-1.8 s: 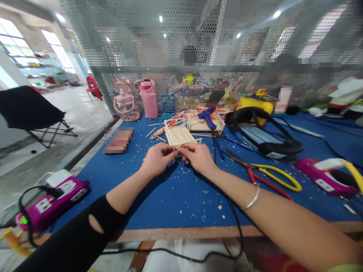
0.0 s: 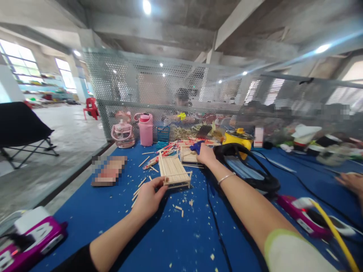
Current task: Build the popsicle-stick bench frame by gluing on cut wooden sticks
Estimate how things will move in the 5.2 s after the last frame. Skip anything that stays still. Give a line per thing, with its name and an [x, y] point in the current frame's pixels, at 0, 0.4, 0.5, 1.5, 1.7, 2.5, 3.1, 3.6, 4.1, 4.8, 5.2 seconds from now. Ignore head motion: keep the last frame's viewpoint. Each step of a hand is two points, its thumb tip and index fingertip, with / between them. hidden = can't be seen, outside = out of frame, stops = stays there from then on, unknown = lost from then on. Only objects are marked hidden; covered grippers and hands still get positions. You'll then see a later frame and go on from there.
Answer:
wooden stick bench frame: [174, 171] [167, 164] [166, 163] [162, 166] [162, 166] [172, 169] [170, 173] [151, 152] [158, 157] stops
blue hot glue gun: [197, 147] [213, 138] [211, 139] [182, 163] [183, 163] [206, 158] [203, 162] [233, 184] [218, 203] [210, 200] [212, 200]
left hand: [167, 184]/[170, 178] [159, 170]/[159, 164] [160, 171]/[159, 164] [161, 170]/[158, 166] [161, 170]/[158, 166] [170, 182]/[168, 177] [166, 168]/[168, 177] [154, 165]/[152, 163] [157, 167]/[155, 164] stops
right hand: [195, 149]/[198, 147] [204, 144]/[208, 141] unknown

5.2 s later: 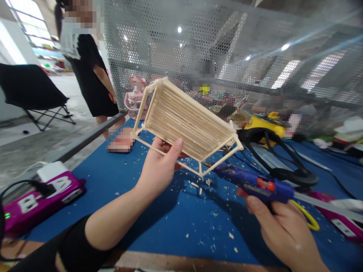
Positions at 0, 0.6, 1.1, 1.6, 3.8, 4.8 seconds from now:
wooden stick bench frame: [186, 125] [187, 125] [182, 134] [182, 138] [182, 140] [187, 152]
blue hot glue gun: [258, 185] [262, 186] [259, 183] [255, 176] [304, 173] [233, 154]
left hand: [185, 139]/[178, 138] [185, 138]/[179, 139] [174, 137]/[180, 139] [171, 137]/[186, 140] [171, 135]/[185, 140] [176, 137]/[178, 146]
right hand: [246, 196]/[244, 205] [250, 195]/[246, 202] [254, 195]/[250, 209] [266, 189]/[253, 192] [287, 178]/[278, 160] [193, 185]/[192, 187]

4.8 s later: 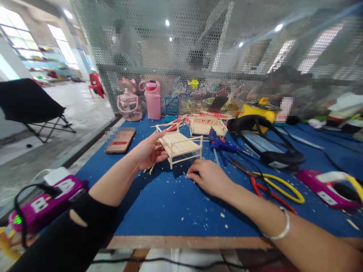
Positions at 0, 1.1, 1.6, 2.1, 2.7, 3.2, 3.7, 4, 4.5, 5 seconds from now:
wooden stick bench frame: [179, 145] [186, 140] [187, 144] [185, 143] [185, 143] [186, 143] [188, 144] stops
short cut wooden stick: [188, 176] [202, 158] [183, 146] [180, 146] [180, 148] [180, 147] [184, 148] [184, 150] [183, 151] hidden
left hand: [166, 132]/[170, 141] [181, 150]/[179, 142] [182, 151]/[175, 145] [183, 151]/[178, 147] [183, 153]/[181, 150] [183, 152]/[180, 150] [184, 151]/[179, 148] [186, 154]/[184, 151] [187, 156]/[186, 153] [182, 148]/[175, 146]
right hand: [188, 175]/[188, 177] [204, 159]/[204, 161] [191, 143]/[186, 145] [188, 143]/[182, 145] [187, 144]/[182, 147] [184, 147]/[181, 148] [193, 149]/[187, 147] [188, 148]/[183, 151] [188, 148]/[187, 159] [206, 152]/[199, 154]

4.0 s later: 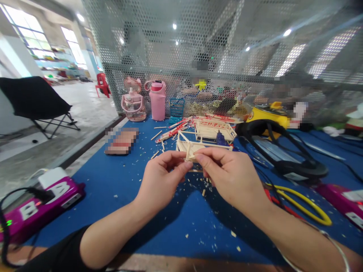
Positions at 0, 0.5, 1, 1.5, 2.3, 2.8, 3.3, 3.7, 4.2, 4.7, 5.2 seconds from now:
wooden stick bench frame: [194, 149] [194, 149] [196, 148] [188, 149] [201, 157] stops
short cut wooden stick: [204, 193] [204, 193] [204, 193] [204, 194] [220, 165] [230, 154] [232, 168] [230, 182] [242, 227] [231, 202] [221, 181]
left hand: [193, 162]/[191, 158] [194, 164]/[193, 160] [189, 154]/[181, 151] [190, 165]/[181, 156] [174, 165]/[163, 155] [192, 159]/[175, 149] [191, 159]/[191, 150] [190, 158]/[190, 151] [144, 147]/[141, 152] [159, 144]/[156, 144] [199, 172]/[199, 154]
right hand: [197, 155]/[190, 158] [197, 154]/[195, 168] [218, 162]/[209, 162] [207, 190]/[207, 196] [219, 161]/[218, 161] [233, 149]/[233, 151] [231, 166]/[229, 165] [227, 183]/[228, 183] [241, 226]/[241, 232] unknown

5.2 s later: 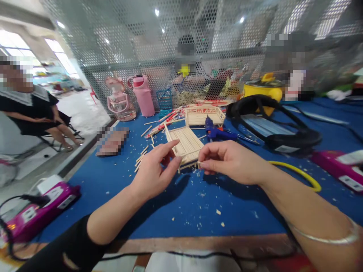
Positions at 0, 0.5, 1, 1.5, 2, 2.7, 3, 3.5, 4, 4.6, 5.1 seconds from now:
wooden stick bench frame: [185, 144] [187, 144] [188, 144] [188, 145] [187, 145] [187, 145] [185, 146] [173, 144] [169, 156] [175, 154] [173, 152]
short cut wooden stick: [199, 164] [187, 162] [184, 160] [183, 160] [183, 159] [182, 160] hidden hidden hidden hidden hidden
left hand: [178, 158]/[179, 142] [181, 164]/[174, 138] [177, 163]/[175, 135] [178, 161]/[174, 135] [179, 159]/[173, 133] [178, 158]/[175, 137] [177, 155]/[171, 133] [164, 172]/[158, 150] [163, 196]/[167, 170] [164, 192]/[163, 187] [166, 190]/[168, 190]
right hand: [199, 165]/[201, 165] [190, 159]/[189, 162] [188, 160]/[184, 162] [187, 159]/[185, 161] [188, 159]/[184, 161] [185, 159]/[182, 159] [206, 145]/[202, 142] [188, 138]/[184, 139] [171, 165]/[170, 169] [176, 189]/[172, 185] [177, 190]/[175, 186]

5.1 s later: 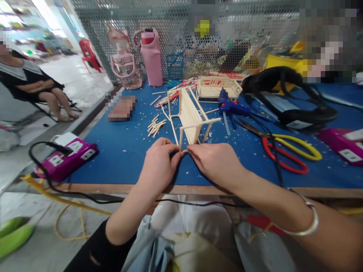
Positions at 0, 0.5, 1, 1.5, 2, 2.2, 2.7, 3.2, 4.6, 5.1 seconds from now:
left hand: [182, 151]/[183, 152] [182, 152]/[184, 154] [182, 153]/[183, 151] [168, 155]/[163, 151] [175, 170]/[180, 168] [180, 175]/[183, 178] [198, 184]/[181, 152] [208, 187]/[183, 150] [182, 151]/[180, 148] [181, 150]/[182, 154]
right hand: [192, 152]/[188, 150] [191, 153]/[188, 151] [193, 154]/[187, 148] [205, 156]/[207, 158] [202, 172]/[196, 159] [184, 199]/[176, 173] [204, 185]/[191, 178] [209, 191]/[203, 189] [188, 151]/[184, 149] [188, 151]/[185, 150]

